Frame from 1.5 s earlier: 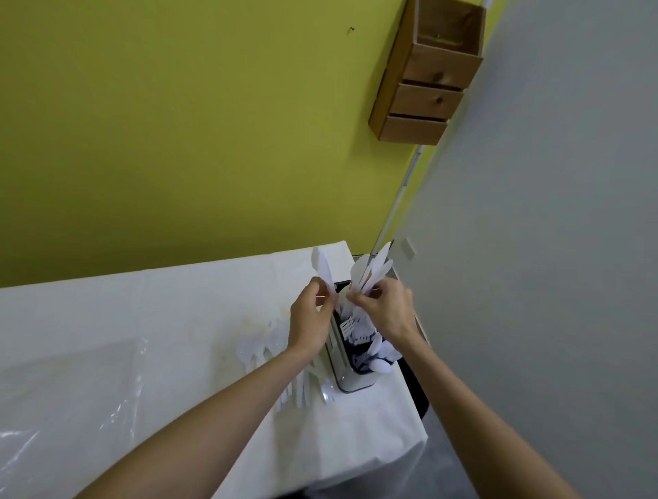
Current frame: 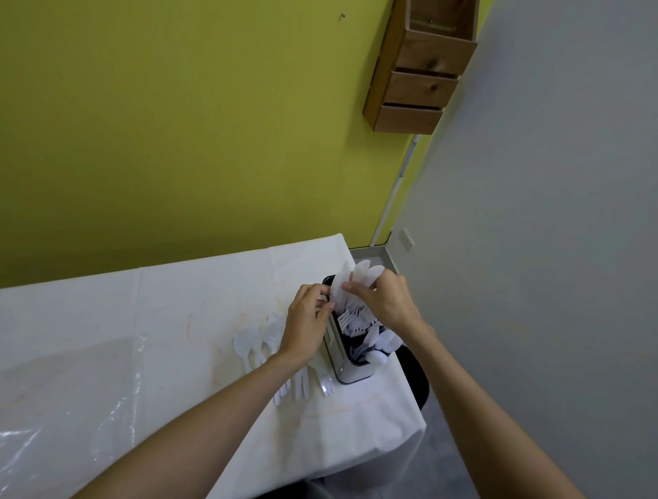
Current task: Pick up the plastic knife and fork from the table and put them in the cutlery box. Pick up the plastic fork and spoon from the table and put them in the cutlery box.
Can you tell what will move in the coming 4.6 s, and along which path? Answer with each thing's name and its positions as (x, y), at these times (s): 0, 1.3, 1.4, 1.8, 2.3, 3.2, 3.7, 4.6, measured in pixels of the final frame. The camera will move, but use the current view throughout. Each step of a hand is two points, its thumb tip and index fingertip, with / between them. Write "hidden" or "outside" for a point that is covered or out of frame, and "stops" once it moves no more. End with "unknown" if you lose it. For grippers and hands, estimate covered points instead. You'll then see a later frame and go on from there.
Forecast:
bunch of white plastic forks: hidden hidden hidden hidden hidden (256, 345) (203, 353) (208, 353)
left hand: (329, 301)/(332, 295) (262, 342)/(270, 330) (263, 366)/(268, 342) (245, 398)/(245, 361) (235, 396)/(239, 368) (259, 357)/(262, 367) (208, 378)/(212, 386) (219, 377)/(231, 374)
right hand: (344, 280)/(361, 296) (306, 341)/(288, 318) (305, 368)/(293, 333) (287, 390)/(276, 346) (288, 350)/(294, 359) (260, 330)/(267, 342) (267, 351)/(276, 354) (278, 345)/(279, 351)

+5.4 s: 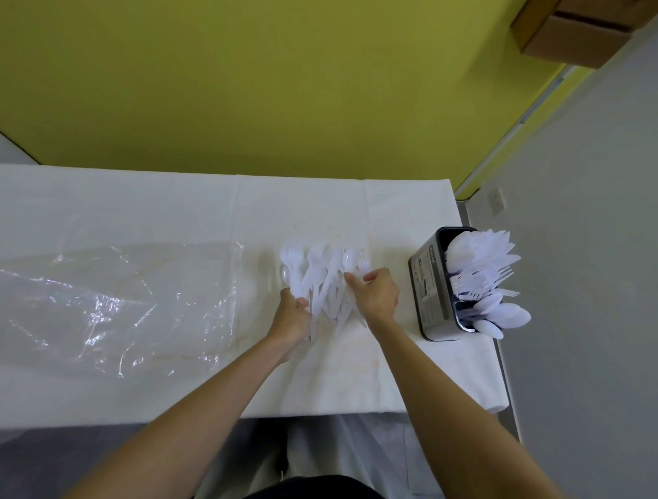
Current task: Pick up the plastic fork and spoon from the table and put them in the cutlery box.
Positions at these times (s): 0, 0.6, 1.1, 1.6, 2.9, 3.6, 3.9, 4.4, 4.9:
bunch of white plastic forks: (294, 273) (286, 273) (286, 271) (308, 267) (298, 270) (301, 278) (286, 271) (285, 271) (250, 275)
left hand: (301, 302)/(300, 293) (292, 289)/(292, 291) (296, 294)/(298, 300) (315, 288)/(315, 292) (293, 293)/(292, 297) (306, 304)/(307, 304) (292, 297)/(297, 295) (291, 292)/(290, 293) (261, 299)/(261, 299)
right hand: (347, 271)/(367, 278) (370, 281)/(379, 280) (368, 281)/(377, 277) (333, 275)/(337, 277) (334, 267)/(341, 278) (338, 257)/(338, 272) (356, 279)/(362, 288) (322, 262)/(330, 273) (356, 292)/(365, 294)

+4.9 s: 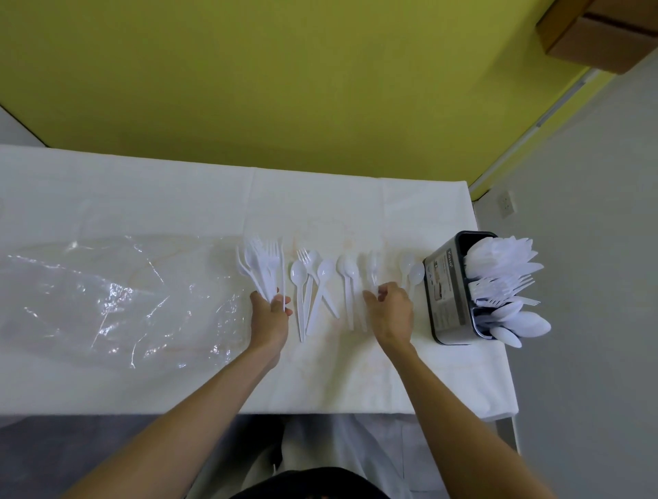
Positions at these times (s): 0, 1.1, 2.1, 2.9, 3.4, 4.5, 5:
bunch of white plastic forks: (264, 271) (257, 274) (417, 260) (446, 278) (410, 253) (470, 248) (468, 250)
bunch of white plastic forks: hidden hidden hidden (471, 275) (508, 281) (552, 268) (551, 270)
left hand: (275, 295)/(275, 295) (263, 305)/(264, 298) (406, 288)/(413, 283) (431, 299)/(447, 299) (401, 282)/(411, 292) (478, 270)/(492, 271) (490, 265)/(492, 268)
right hand: (370, 292)/(378, 294) (322, 291)/(325, 281) (526, 289)/(528, 298) (455, 283)/(451, 290) (507, 282)/(510, 290) (540, 276)/(539, 283) (543, 279)/(542, 273)

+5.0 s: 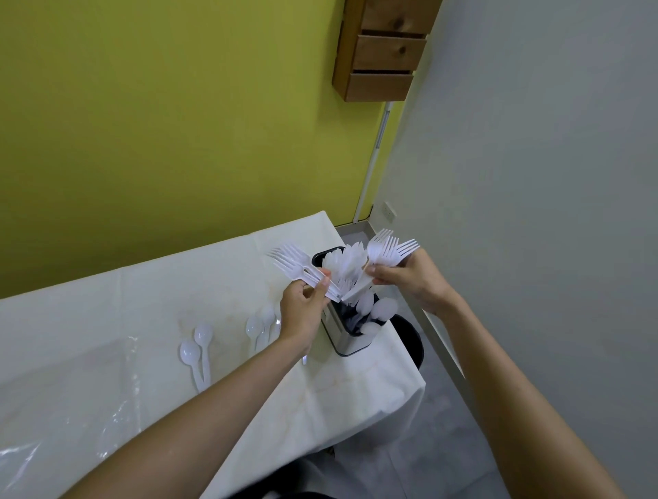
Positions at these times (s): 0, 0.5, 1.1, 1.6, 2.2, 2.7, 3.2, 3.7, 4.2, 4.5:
bunch of white plastic forks: (304, 272) (331, 282) (344, 292) stops
bunch of white plastic forks: (381, 259) (377, 279) (362, 284) (365, 285) stops
pair of white plastic spoons: (197, 356) (197, 356) (197, 356) (197, 356) (199, 362) (222, 345) (221, 346) (220, 346) (298, 292) (324, 288)
bunch of white plastic spoons: (264, 329) (264, 329) (264, 329) (264, 329) (264, 329) (262, 333) (269, 327) (283, 322) (398, 303) (420, 296)
left hand: (329, 276)/(333, 277) (342, 297)/(342, 294) (333, 313)/(332, 300) (310, 325)/(317, 302) (200, 383)/(177, 389) (220, 371)/(216, 369) (226, 371)/(213, 374) (218, 377)/(212, 381) (308, 317)/(295, 330) (338, 305)/(337, 315)
right hand: (370, 270)/(370, 266) (363, 291)/(377, 296) (364, 284)/(364, 261) (332, 312)/(332, 276) (294, 325)/(307, 321) (265, 337)/(282, 338) (264, 341)/(277, 337) (271, 343)/(274, 337) (369, 306)/(375, 305) (391, 294)/(395, 297)

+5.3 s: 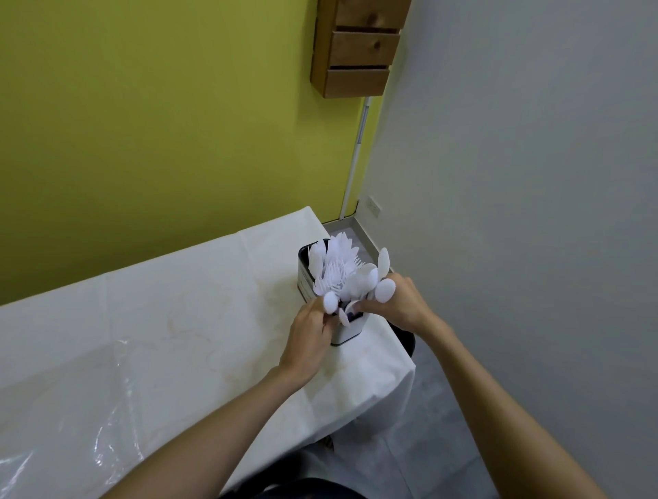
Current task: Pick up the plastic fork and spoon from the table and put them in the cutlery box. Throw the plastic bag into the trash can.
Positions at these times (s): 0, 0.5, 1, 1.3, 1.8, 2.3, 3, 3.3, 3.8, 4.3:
metal cutlery box: (331, 298) (331, 298) (331, 298) (331, 298) (331, 298) (327, 293) (171, 266) (170, 269) stops
clear plastic bag: (67, 424) (67, 424) (67, 424) (67, 424) (67, 424) (67, 424) (67, 424) (67, 424) (4, 445) (184, 356)
bunch of white plastic spoons: (370, 284) (379, 278) (366, 288) (362, 296) (194, 227) stops
left hand: (336, 313)/(339, 311) (338, 313)/(337, 306) (328, 318)/(328, 302) (323, 320)/(327, 304) (299, 302)/(304, 296) (286, 242)/(310, 249) (97, 266)/(118, 268) (97, 273)/(120, 272) (167, 366)/(161, 365) (198, 351)/(193, 323)
right hand: (354, 307)/(370, 307) (357, 289)/(369, 294) (352, 309)/(362, 278) (362, 289)/(358, 284) (362, 313)/(390, 275) (320, 323)/(344, 313) (215, 256)/(207, 238) (217, 267)/(215, 239) (268, 338)/(255, 330) (284, 351)/(298, 352)

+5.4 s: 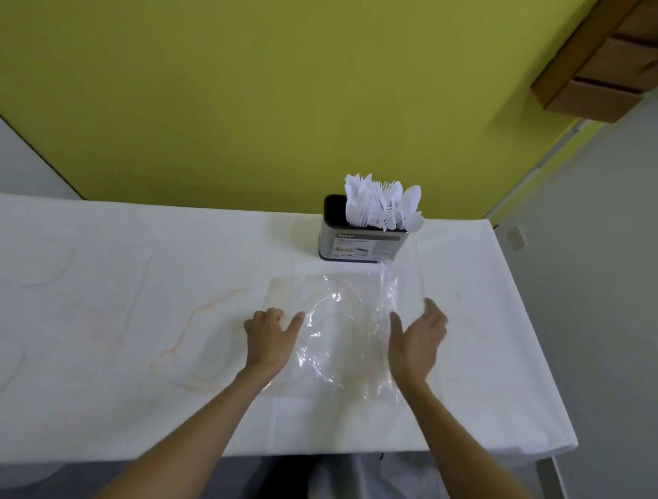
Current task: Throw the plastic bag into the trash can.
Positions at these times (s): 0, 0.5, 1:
clear plastic bag: (331, 333) (388, 307) outside
left hand: (298, 315)/(285, 317) (394, 301)/(390, 319) (641, 277)/outside
right hand: (399, 314)/(425, 300) (394, 323)/(412, 328) (652, 318)/(656, 318)

